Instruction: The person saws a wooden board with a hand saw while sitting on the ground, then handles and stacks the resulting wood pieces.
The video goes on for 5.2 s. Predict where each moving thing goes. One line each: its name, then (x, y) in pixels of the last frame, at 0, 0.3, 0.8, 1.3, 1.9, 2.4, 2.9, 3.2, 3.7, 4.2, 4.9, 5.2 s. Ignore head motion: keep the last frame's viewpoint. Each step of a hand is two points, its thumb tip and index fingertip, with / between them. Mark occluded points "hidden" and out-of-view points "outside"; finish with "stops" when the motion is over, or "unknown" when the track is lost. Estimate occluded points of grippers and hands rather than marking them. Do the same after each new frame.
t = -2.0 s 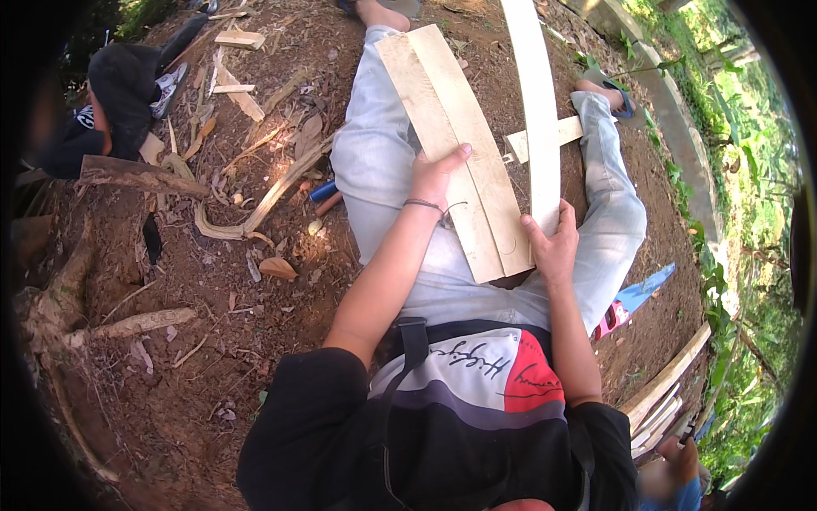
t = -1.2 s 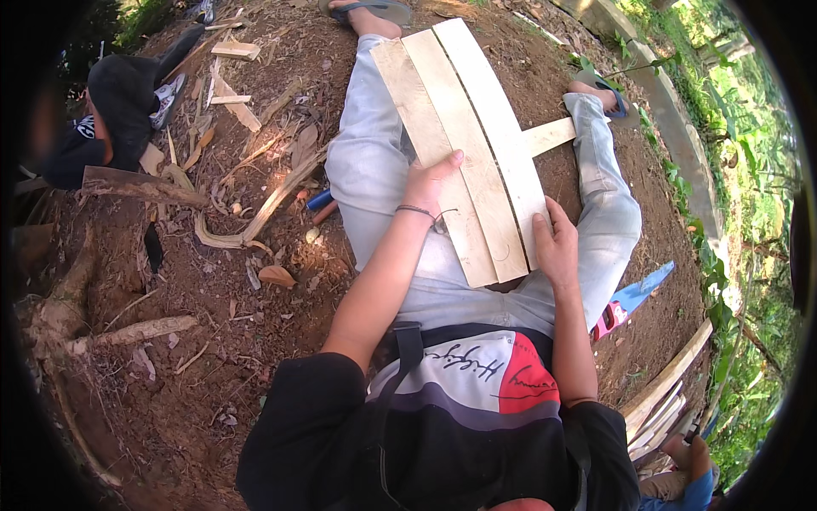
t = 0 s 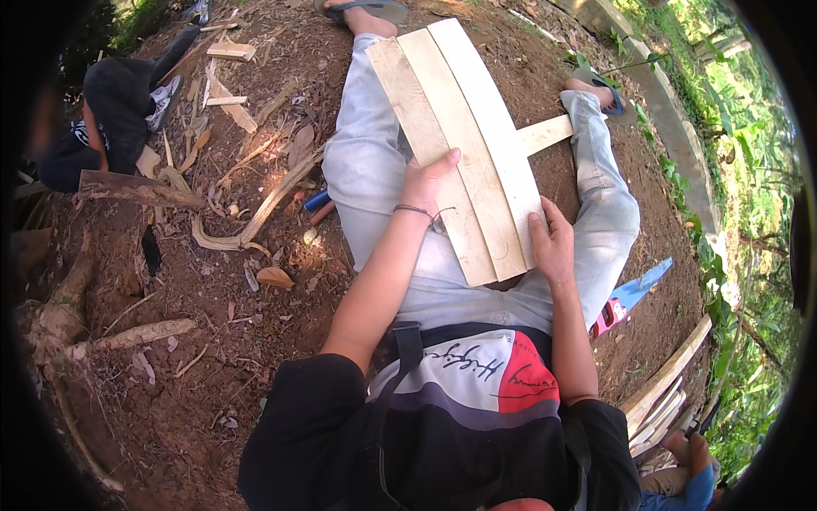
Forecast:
short pale wooden plank: (432, 153) (432, 154) (431, 155) (429, 157) (422, 160) (422, 165) (429, 159) (436, 164) (440, 165) (436, 164) (443, 178) (450, 179)
short pale wooden plank: (470, 150) (470, 150) (469, 150) (472, 154) (467, 161) (470, 162) (471, 156) (467, 157) (469, 173) (477, 172) (478, 177) (482, 171)
right hand: (535, 215)/(537, 198) (535, 215)/(535, 199) (534, 215)/(535, 200) (526, 217)/(533, 200) (523, 218)/(529, 201) (526, 216)/(530, 200) (526, 216)/(526, 201) (524, 216)/(524, 202) (519, 214)/(520, 203) stops

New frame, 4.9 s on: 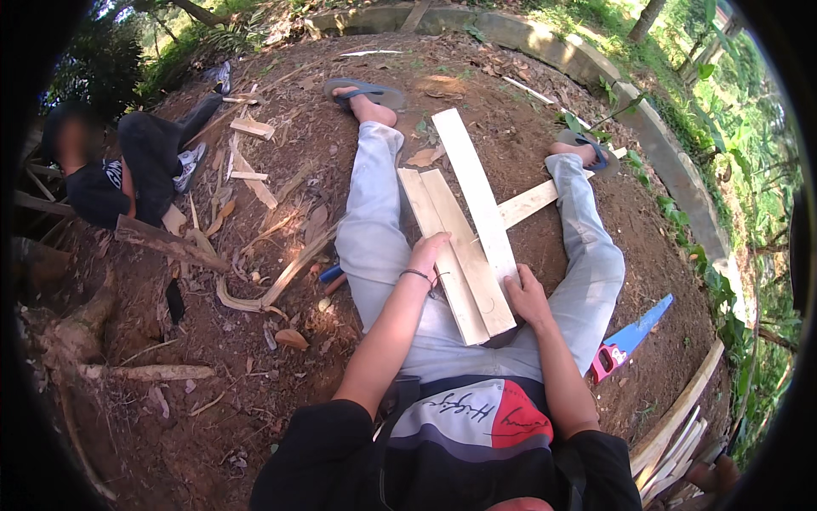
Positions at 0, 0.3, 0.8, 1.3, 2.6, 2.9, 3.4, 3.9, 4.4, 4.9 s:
short pale wooden plank: (440, 252) (446, 252) (451, 254) (449, 245) (442, 227) (434, 224) (446, 223) (444, 222) (426, 238) (428, 233)
short pale wooden plank: (480, 202) (482, 207) (484, 208) (488, 212) (471, 214) (469, 217) (477, 206) (474, 208) (457, 231) (457, 223)
left hand: (447, 233)/(452, 233) (450, 232)/(455, 235) (449, 231)/(454, 236) (456, 235)/(459, 230) (455, 230)/(458, 219) (451, 227)/(452, 217) (458, 228)/(459, 219) (451, 226)/(456, 218) (431, 218)/(442, 215) (439, 225)/(438, 213)
right hand: (508, 278)/(513, 266) (507, 279)/(512, 267) (507, 279)/(511, 268) (512, 275)/(513, 264) (504, 284)/(505, 268) (505, 284)/(506, 269) (506, 288)/(502, 272) (501, 284)/(496, 273) (476, 286)/(481, 276) (471, 289)/(482, 272)

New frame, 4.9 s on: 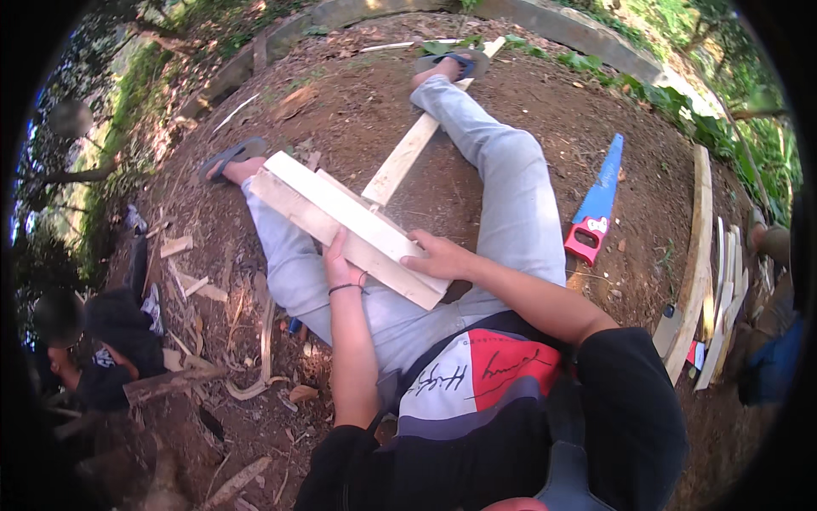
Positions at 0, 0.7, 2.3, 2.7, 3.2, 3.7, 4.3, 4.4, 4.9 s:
right hand: (403, 263)/(409, 239) (417, 259)/(420, 243) (416, 234)/(423, 245) (415, 242)/(422, 244) (419, 250)/(422, 241) (423, 249)/(423, 243) (406, 253)/(409, 238) stops

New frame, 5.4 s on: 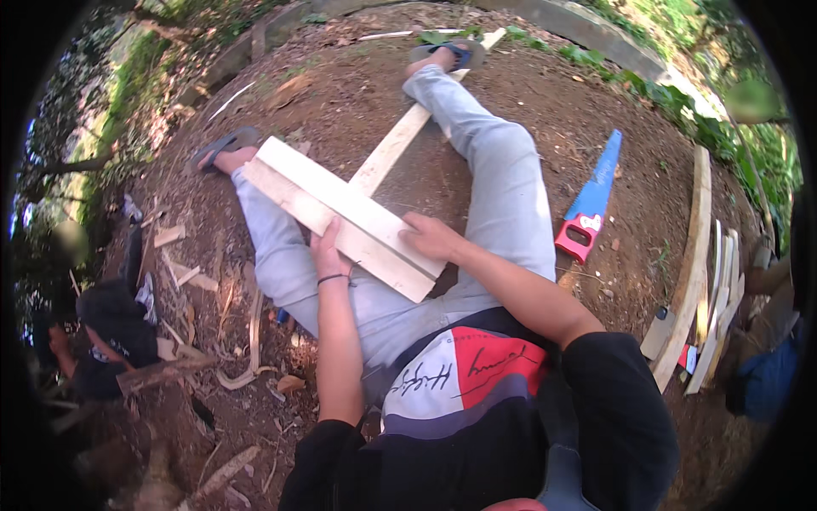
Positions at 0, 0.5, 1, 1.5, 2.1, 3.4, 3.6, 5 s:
short pale wooden plank: (328, 229) (338, 217) (337, 218) (336, 222) (321, 237) (319, 250) (318, 251) hidden
short pale wooden plank: (350, 204) (361, 183) (362, 187) (351, 196) (333, 219) (321, 240) (320, 241) (312, 229)
left hand: (336, 219)/(328, 206) (349, 215)/(344, 204) (345, 213)/(345, 205) (343, 212)/(343, 202) (326, 220)/(343, 202) (309, 223)/(315, 214) (307, 224)/(314, 215) (293, 226)/(310, 205)
right hand: (400, 234)/(402, 225) (417, 217)/(412, 213) (418, 219)/(411, 212) (411, 230)/(406, 223) (397, 251)/(391, 233) (417, 296)/(381, 254) (420, 291)/(384, 252) (413, 288)/(380, 253)

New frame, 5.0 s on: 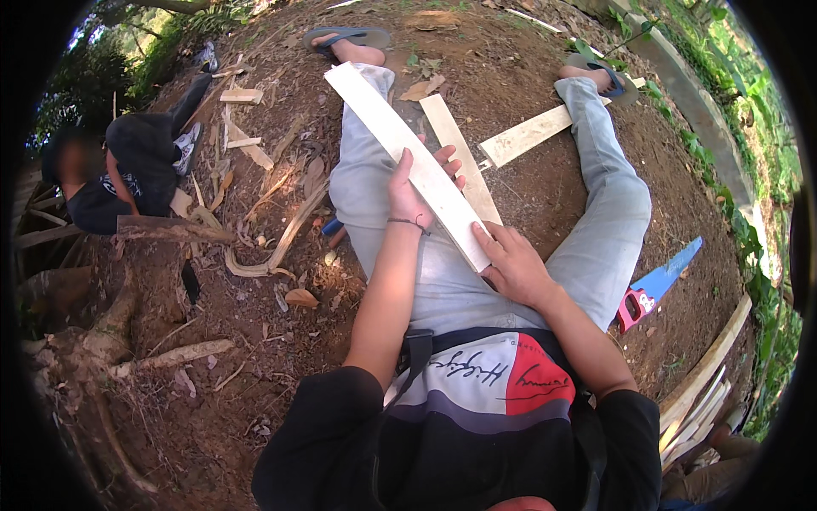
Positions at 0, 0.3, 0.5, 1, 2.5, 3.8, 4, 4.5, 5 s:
short pale wooden plank: hidden hidden hidden (391, 155) (414, 161) (428, 156) (421, 167) (436, 226) (441, 226)
short pale wooden plank: (470, 176) (470, 176) (470, 176) (470, 182) (450, 153) (445, 147) (436, 158) (450, 219) (453, 217)
short pale wooden plank: (419, 164) (423, 160) (413, 158) (395, 147) (424, 151) (437, 152) (430, 162) (445, 222) (447, 222)
left hand: (399, 150)/(425, 138) (406, 150)/(433, 137) (402, 152)/(423, 137) (409, 152)/(411, 137) (409, 151)/(445, 143) (430, 164)/(472, 167) (395, 153)/(445, 142) (373, 160)/(413, 149) (386, 163)/(430, 148)
right hand: (485, 272)/(477, 224) (488, 268)/(478, 221) (490, 266)/(478, 218) (484, 248)/(508, 204) (478, 235)/(495, 206) (461, 251)/(488, 189) (477, 261)/(493, 200) (498, 306)/(511, 241) (491, 298)/(509, 239)

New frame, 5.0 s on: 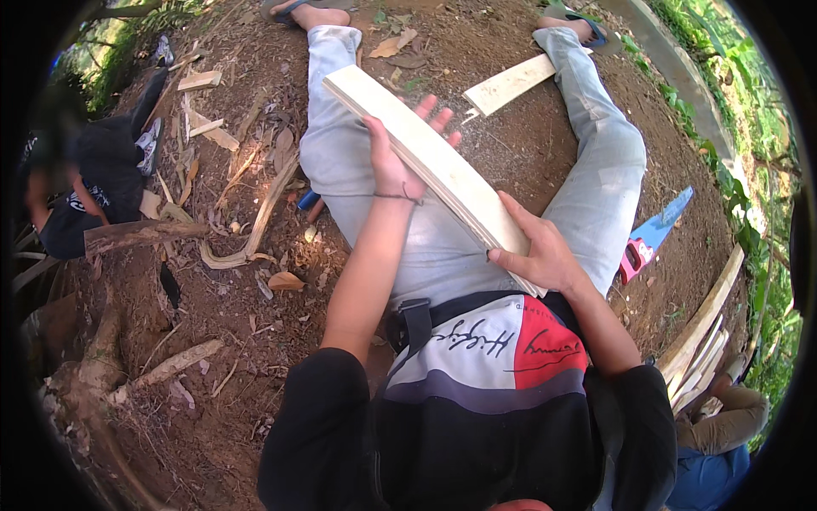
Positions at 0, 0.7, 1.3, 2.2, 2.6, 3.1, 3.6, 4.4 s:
short pale wooden plank: (431, 183) (196, 209) hidden hidden hidden hidden hidden hidden
short pale wooden plank: (444, 171) (509, 42) (562, 102) (709, 245) (668, 303) stops
short pale wooden plank: (437, 178) (199, 205) (275, 229) stops
hand saw with blue blade and red handle: (652, 233) (652, 233) (652, 233) (652, 233) (652, 233) (663, 235) (612, 139) (536, 194)
long pale wooden board: (527, 74) (527, 74) (527, 74) (531, 78) (537, 78) (535, 77) (506, 87) (521, 80)
left hand: (363, 119)/(412, 99) (209, 187)/(205, 184) (487, 96)/(457, 91) (460, 122)/(457, 134) (434, 129)/(435, 135) (436, 132)/(441, 141) (435, 138)/(440, 149) (436, 133)/(440, 141)
right hand: (494, 257)/(506, 191) (510, 216)/(534, 152) (554, 212)/(565, 178) (676, 288)/(690, 279) (630, 279)/(647, 284) (646, 255)/(645, 262) (691, 275)/(666, 252) (591, 273)/(581, 273)

